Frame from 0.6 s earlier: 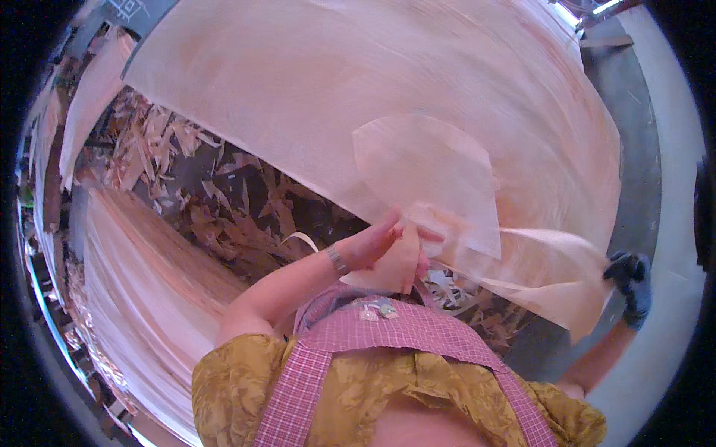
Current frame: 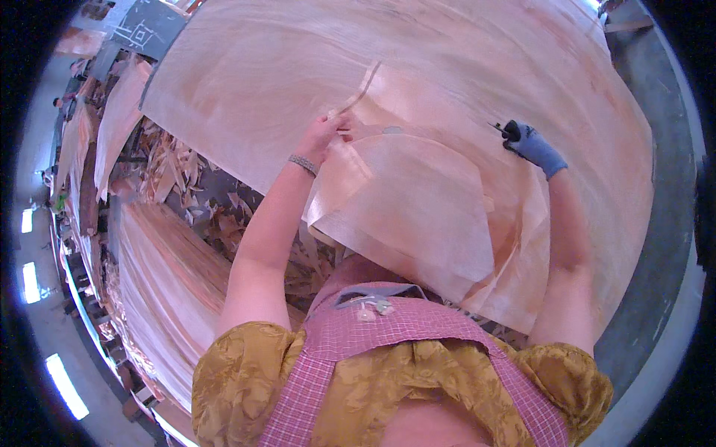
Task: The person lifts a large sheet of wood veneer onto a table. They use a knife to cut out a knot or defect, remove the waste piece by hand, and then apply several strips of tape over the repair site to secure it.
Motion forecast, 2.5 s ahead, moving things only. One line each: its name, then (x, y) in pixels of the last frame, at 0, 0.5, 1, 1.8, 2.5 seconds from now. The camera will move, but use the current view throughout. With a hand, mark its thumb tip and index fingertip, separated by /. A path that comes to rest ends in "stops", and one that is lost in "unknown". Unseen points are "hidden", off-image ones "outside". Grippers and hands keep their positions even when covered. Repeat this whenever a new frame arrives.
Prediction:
bunch of veneer patch pieces: (425, 196) (424, 191) (411, 189) (400, 181) (400, 202)
small black knife: (501, 130) (488, 132) (441, 106) (437, 117) (364, 121)
left hand: (347, 116)/(348, 120) (332, 137)/(333, 143) (335, 139)/(327, 143) (354, 125)/(339, 102) (350, 129)/(347, 107)
right hand: (508, 144)/(509, 136) (492, 144)/(493, 137) (448, 115)/(446, 113) (426, 135)/(445, 122) (372, 133)/(379, 128)

